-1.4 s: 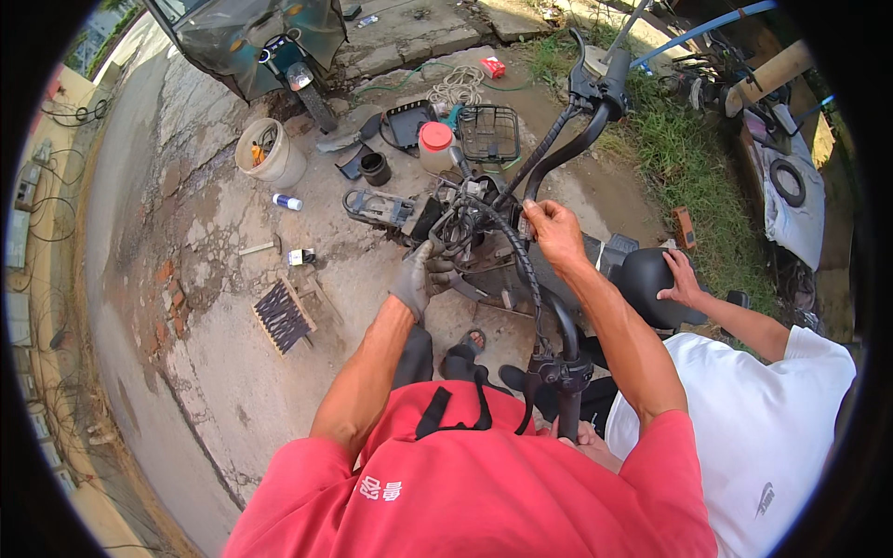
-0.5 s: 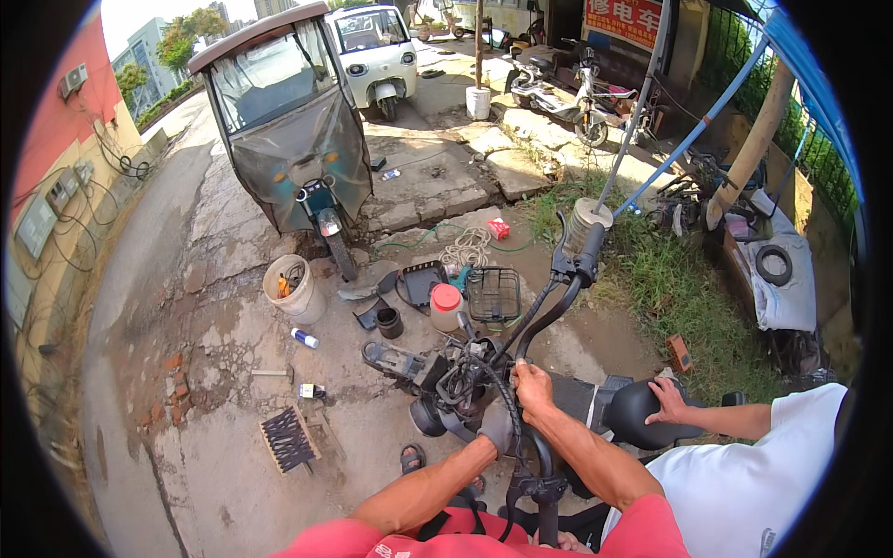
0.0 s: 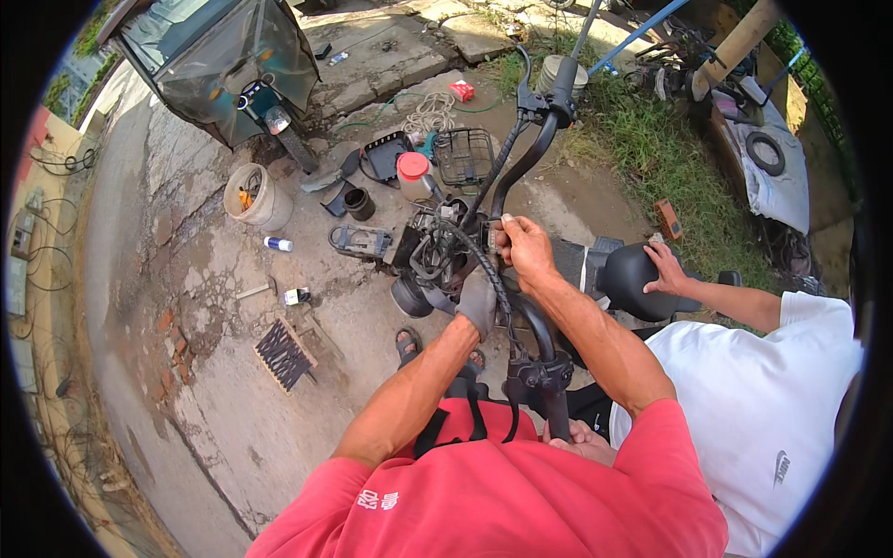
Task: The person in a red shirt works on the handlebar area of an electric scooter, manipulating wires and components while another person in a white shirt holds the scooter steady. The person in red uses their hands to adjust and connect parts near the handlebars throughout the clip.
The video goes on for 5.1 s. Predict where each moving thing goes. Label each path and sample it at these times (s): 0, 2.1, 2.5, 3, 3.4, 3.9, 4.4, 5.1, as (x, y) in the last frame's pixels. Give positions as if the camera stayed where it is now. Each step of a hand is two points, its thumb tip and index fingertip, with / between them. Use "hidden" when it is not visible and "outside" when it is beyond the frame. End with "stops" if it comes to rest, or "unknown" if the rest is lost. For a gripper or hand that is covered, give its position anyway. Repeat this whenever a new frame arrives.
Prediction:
right hand: (504, 218)/(494, 231) (494, 222)/(508, 232) (497, 217)/(495, 241) (500, 214)/(500, 235) (504, 217)/(509, 232) (498, 224)/(505, 221) (499, 229)/(505, 224) (498, 227)/(521, 228)

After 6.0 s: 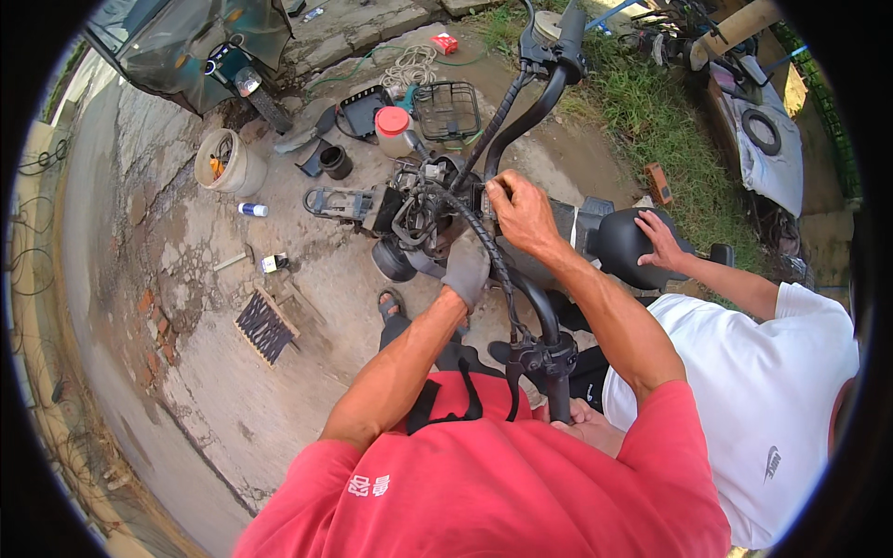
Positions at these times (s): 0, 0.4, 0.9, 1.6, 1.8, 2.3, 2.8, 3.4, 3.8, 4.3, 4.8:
small black hex key: (491, 186) (505, 171) (496, 207) (486, 206) (486, 208) (488, 213) (493, 214) (495, 222) (506, 230) (503, 230) (499, 214)
left hand: (488, 229)/(495, 229) (485, 222)/(497, 229) (484, 220)/(492, 229) (486, 225)/(493, 229) (487, 225)/(494, 228) (488, 225)/(497, 226) (483, 229)/(494, 225) (470, 225)/(490, 222) (469, 220)/(486, 219) (471, 219)/(487, 217) (474, 214)/(498, 211)
right hand: (490, 185)/(496, 191) (510, 171)/(512, 179) (496, 215)/(497, 211) (496, 222)/(496, 212) (493, 220)/(494, 210) (493, 223)/(493, 214) (482, 218)/(498, 227) (503, 228)/(503, 232) (511, 251)/(521, 234) (504, 245)/(508, 241) (501, 216)/(504, 216)

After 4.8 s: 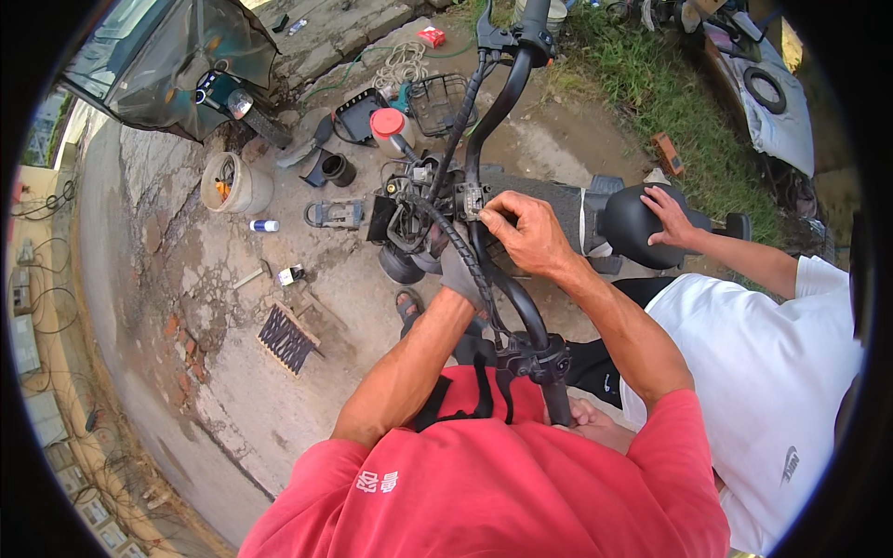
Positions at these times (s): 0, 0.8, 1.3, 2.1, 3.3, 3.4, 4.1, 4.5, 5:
small black hex key: (481, 213) (470, 212) (468, 215) (465, 218) (476, 209) (477, 210) (472, 211) (496, 188) (491, 187)
left hand: (463, 213)/(488, 207) (461, 211)/(484, 205) (459, 217)/(494, 219) (460, 224)/(487, 225) (450, 207)/(475, 205) (451, 205)/(478, 206) (455, 200)/(483, 203) stops
right hand: (482, 216)/(489, 214) (478, 223)/(479, 212) (476, 221)/(479, 208) (479, 227)/(488, 201) (469, 220)/(490, 219) (469, 219)/(489, 220) (467, 217)/(478, 221) (505, 187)/(512, 188) (501, 190)/(506, 184)

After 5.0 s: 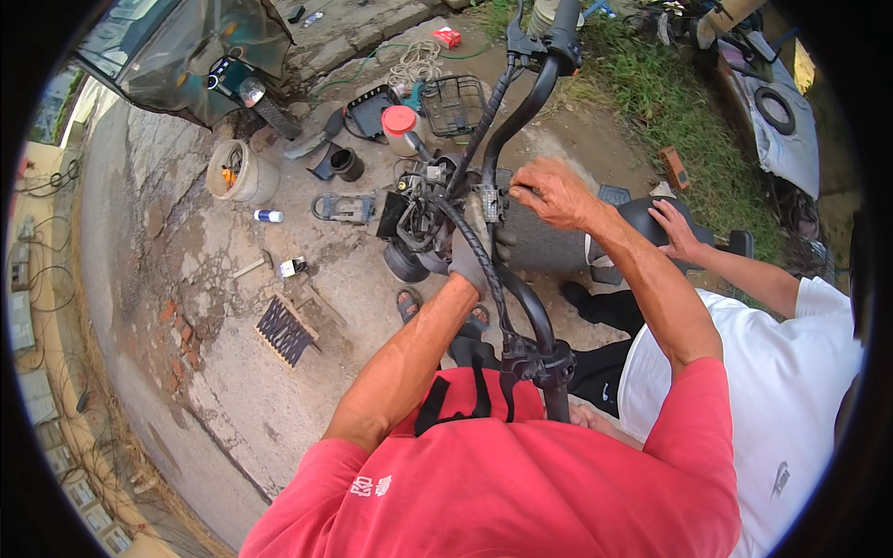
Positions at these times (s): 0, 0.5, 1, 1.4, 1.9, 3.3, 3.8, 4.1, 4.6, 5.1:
small black hex key: (507, 190) (506, 192) (506, 193) (509, 196) (504, 192) (508, 217) stops
right hand: (516, 194)/(521, 188) (514, 198)/(522, 189) (513, 195)/(537, 193) (513, 190)/(527, 217) (510, 186)/(516, 216) (514, 219)/(522, 220) (510, 224)/(521, 220) (503, 217)/(520, 227) (507, 214)/(524, 234) (508, 217)/(531, 238)

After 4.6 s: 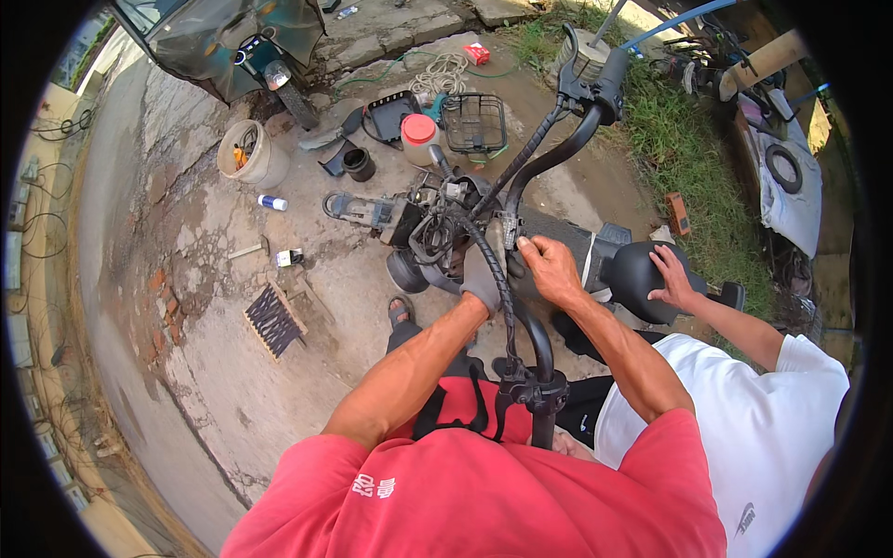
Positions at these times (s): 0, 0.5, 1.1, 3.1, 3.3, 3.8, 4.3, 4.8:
left hand: (492, 221)/(511, 252) (486, 223)/(511, 251) (487, 221)/(507, 240) (496, 230)/(498, 247) (495, 222)/(513, 250) (493, 231)/(502, 253) (490, 229)/(495, 244) (490, 228)/(494, 248)

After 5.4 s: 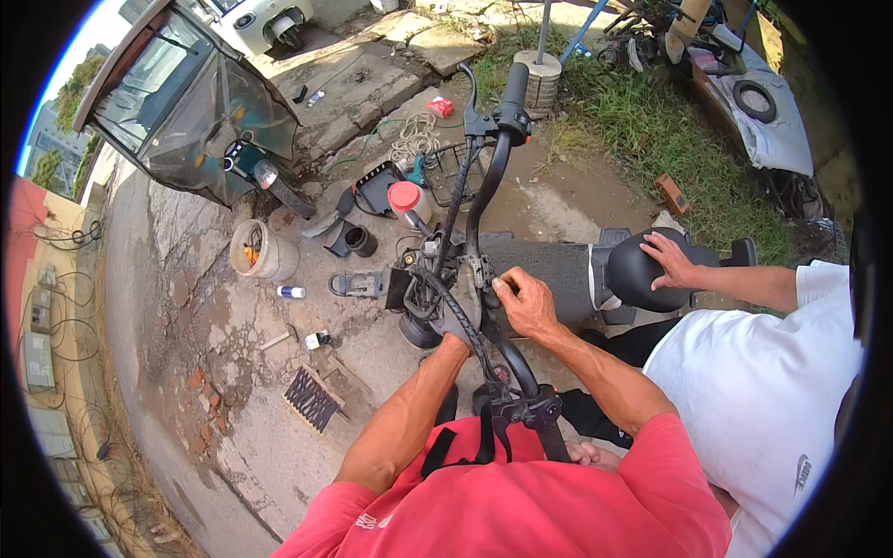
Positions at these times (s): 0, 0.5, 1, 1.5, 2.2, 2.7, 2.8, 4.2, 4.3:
small black hex key: (493, 282) (500, 257) stops
right hand: (499, 285)/(506, 285) (511, 254)/(516, 259) (504, 264)/(508, 259) (499, 259)/(506, 250) (502, 263)/(515, 243) (496, 266)/(518, 254) (493, 264)/(516, 262) (496, 253)/(513, 277) (500, 252)/(515, 277)

